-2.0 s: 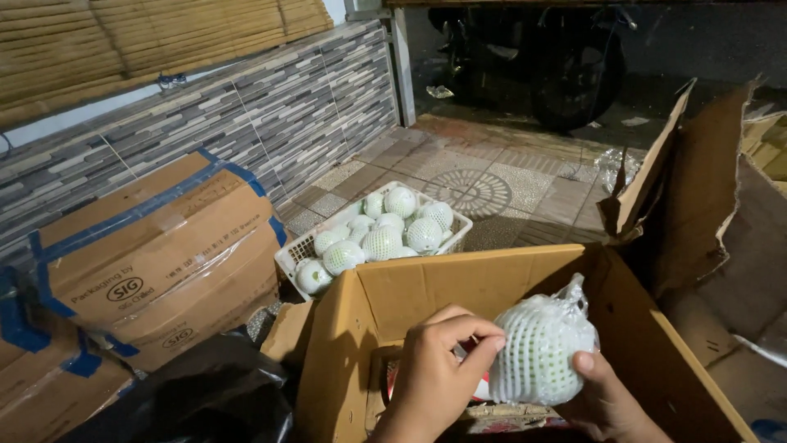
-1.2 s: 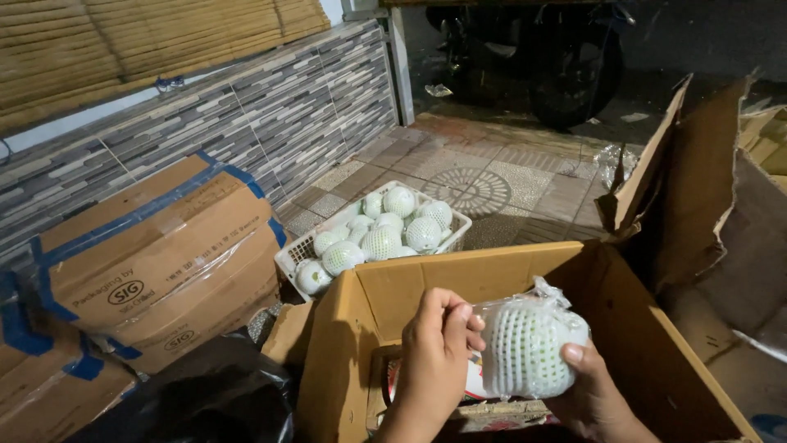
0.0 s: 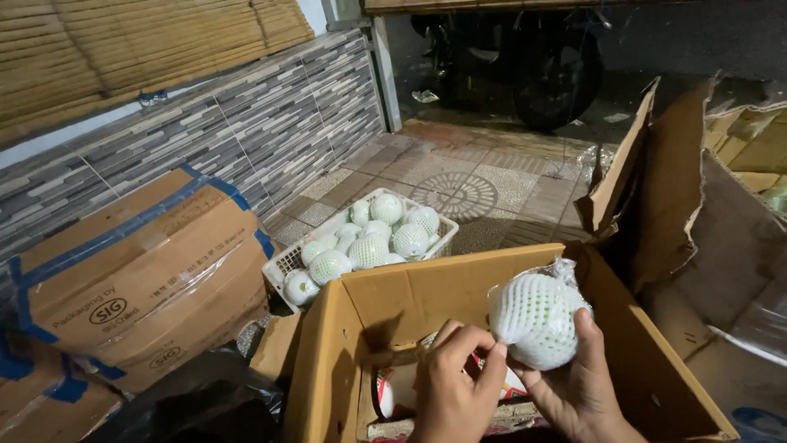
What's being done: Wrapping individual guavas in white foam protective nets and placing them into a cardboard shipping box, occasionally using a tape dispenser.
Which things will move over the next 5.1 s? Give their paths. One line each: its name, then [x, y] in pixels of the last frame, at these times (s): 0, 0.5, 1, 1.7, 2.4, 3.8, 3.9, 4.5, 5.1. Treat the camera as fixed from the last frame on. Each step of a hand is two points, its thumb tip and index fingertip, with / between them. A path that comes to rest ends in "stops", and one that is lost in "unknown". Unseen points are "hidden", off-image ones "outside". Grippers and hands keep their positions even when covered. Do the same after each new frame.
guava in white foam net and clear plastic wrap: [539, 319] [550, 313] [529, 319] [507, 348] [479, 378] [520, 337] [522, 333] [528, 334] [520, 338]
left hand: [497, 346]/[491, 361] [468, 336]/[461, 348] [506, 344]/[499, 349] [459, 308]/[464, 316] [478, 320]/[486, 318] [489, 361]/[486, 368] [480, 345]/[476, 356] [469, 314]/[473, 325] [458, 359]/[463, 368]
right hand: [582, 312]/[543, 290] [598, 304]/[545, 285] [537, 340]/[539, 297] [497, 381]/[518, 312] [455, 413]/[472, 327] [535, 328]/[509, 312] [537, 324]/[511, 309] [554, 322]/[525, 304] [543, 328]/[509, 308]

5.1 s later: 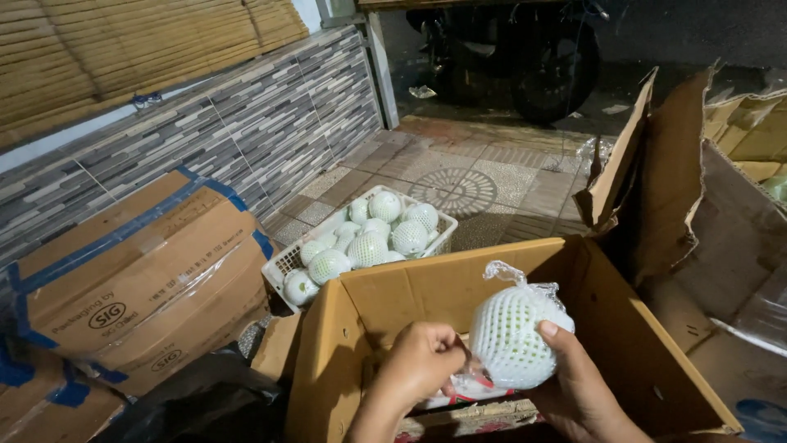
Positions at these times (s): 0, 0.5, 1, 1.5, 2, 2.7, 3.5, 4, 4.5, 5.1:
guava in white foam net and clear plastic wrap: [520, 336] [537, 328] [531, 329] [519, 339] [514, 351] [533, 341] [516, 347] [527, 338] [525, 339] [539, 328]
left hand: [458, 357]/[463, 367] [418, 302]/[418, 312] [506, 350]/[494, 356] [477, 325]/[464, 328] [457, 397]/[450, 393] [511, 397]/[494, 354] [466, 314]/[461, 316] [474, 298]/[474, 318] [482, 303]/[463, 333] [469, 329]/[462, 341]
right hand: [544, 325]/[509, 305] [564, 318]/[530, 293] [547, 335]/[530, 296] [530, 351]/[529, 301] [535, 360]/[514, 308] [547, 350]/[535, 302] [526, 370]/[533, 311] [554, 343]/[509, 310] [549, 322]/[512, 308] [578, 314]/[544, 294]

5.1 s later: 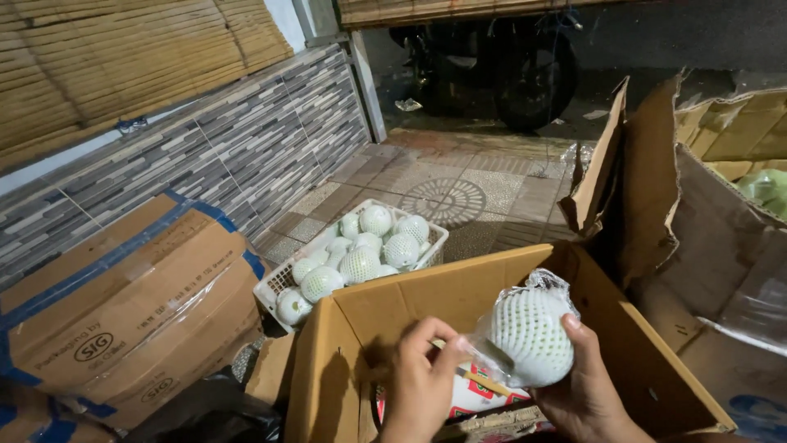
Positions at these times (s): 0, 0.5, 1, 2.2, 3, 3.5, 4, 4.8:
guava in white foam net and clear plastic wrap: [531, 333] [511, 347] [501, 358] [479, 386] [493, 387] [514, 396] [480, 392] [485, 348]
left hand: [461, 338]/[456, 351] [423, 338]/[434, 303] [450, 302]/[455, 315] [470, 352]/[477, 342] [437, 313]/[442, 315] [460, 361]/[457, 369] [434, 362]/[427, 363] [442, 321]/[446, 328]
right hand: [567, 318]/[534, 299] [531, 367]/[516, 318] [493, 381]/[512, 326] [464, 421]/[479, 342] [513, 382]/[479, 344] [539, 359]/[482, 364] [483, 402]/[475, 354] [559, 333]/[541, 306]

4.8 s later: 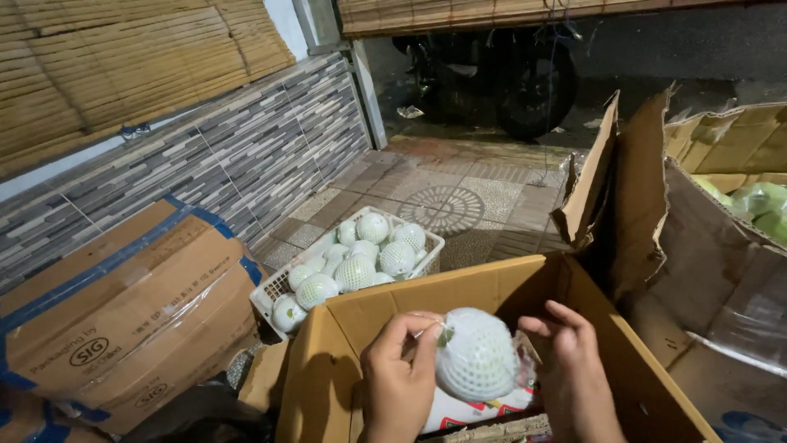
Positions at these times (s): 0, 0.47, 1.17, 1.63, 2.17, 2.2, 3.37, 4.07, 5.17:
guava in white foam net and clear plastic wrap: [476, 354] [479, 354] [516, 382] [506, 391] [507, 351] [512, 347] outside outside outside
left hand: [434, 327]/[438, 334] [441, 330]/[444, 333] [476, 339]/[482, 335] [463, 347]/[475, 343] [467, 332]/[467, 327] [472, 334]/[474, 327] outside outside outside
right hand: [551, 341]/[534, 314] [539, 340]/[519, 331] [540, 340]/[498, 336] [535, 328]/[480, 323] [493, 393]/[520, 307] [495, 390]/[525, 306] outside outside outside

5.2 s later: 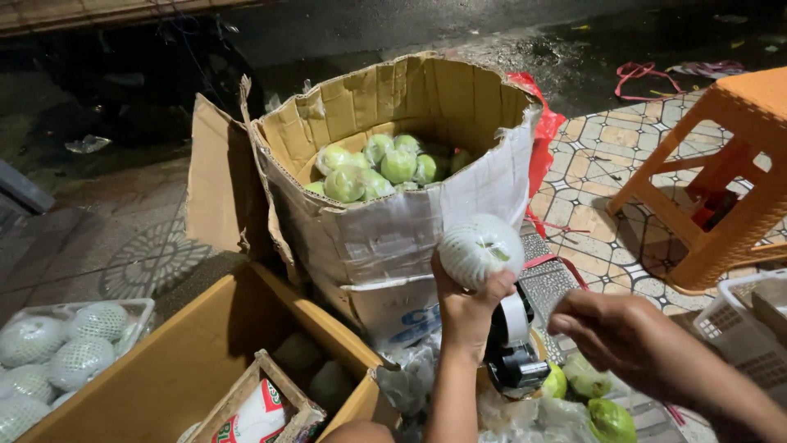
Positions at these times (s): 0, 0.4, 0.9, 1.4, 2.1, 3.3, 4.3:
guava in white foam net and clear plastic wrap: [481, 252] [489, 256] [491, 258] [488, 263] [527, 283] outside outside
left hand: [508, 275]/[450, 238] [520, 284]/[454, 235] [500, 272]/[458, 230] [495, 281]/[458, 240] [561, 341]/[486, 240] outside/[149, 433] outside
right hand: [552, 323]/[573, 347] [514, 287]/[549, 293] [507, 273]/[543, 291] [508, 287]/[552, 295] [557, 305]/[522, 246] outside/[209, 407] [260, 381]/outside

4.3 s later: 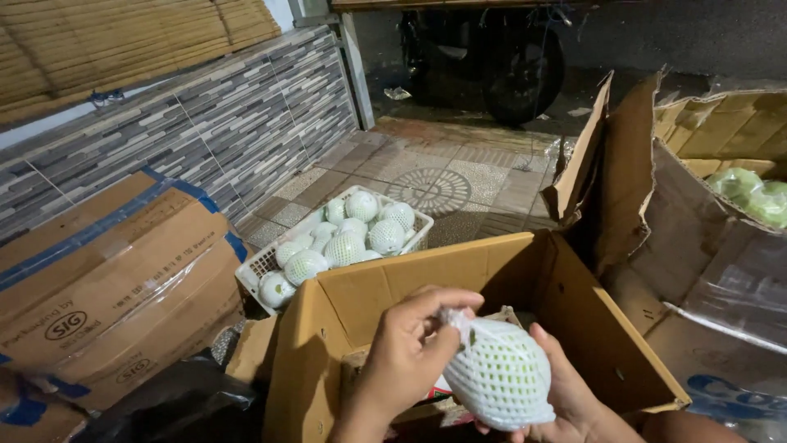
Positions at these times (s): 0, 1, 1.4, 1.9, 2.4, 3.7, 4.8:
guava in white foam net and clear plastic wrap: [498, 373] [501, 358] [502, 350] [487, 373] [503, 390] [514, 347] [541, 334]
left hand: [450, 331]/[480, 301] [461, 303]/[462, 290] [428, 320]/[448, 306] [463, 319]/[460, 307] [475, 342]/[484, 327] [468, 331]/[486, 322] [582, 366]/[504, 303]
right hand: [533, 328]/[464, 358] [564, 315]/[476, 326] [493, 395]/[528, 313] [525, 339]/[461, 345] [520, 336]/[484, 343] [534, 362]/[534, 312] [593, 319]/[538, 306]

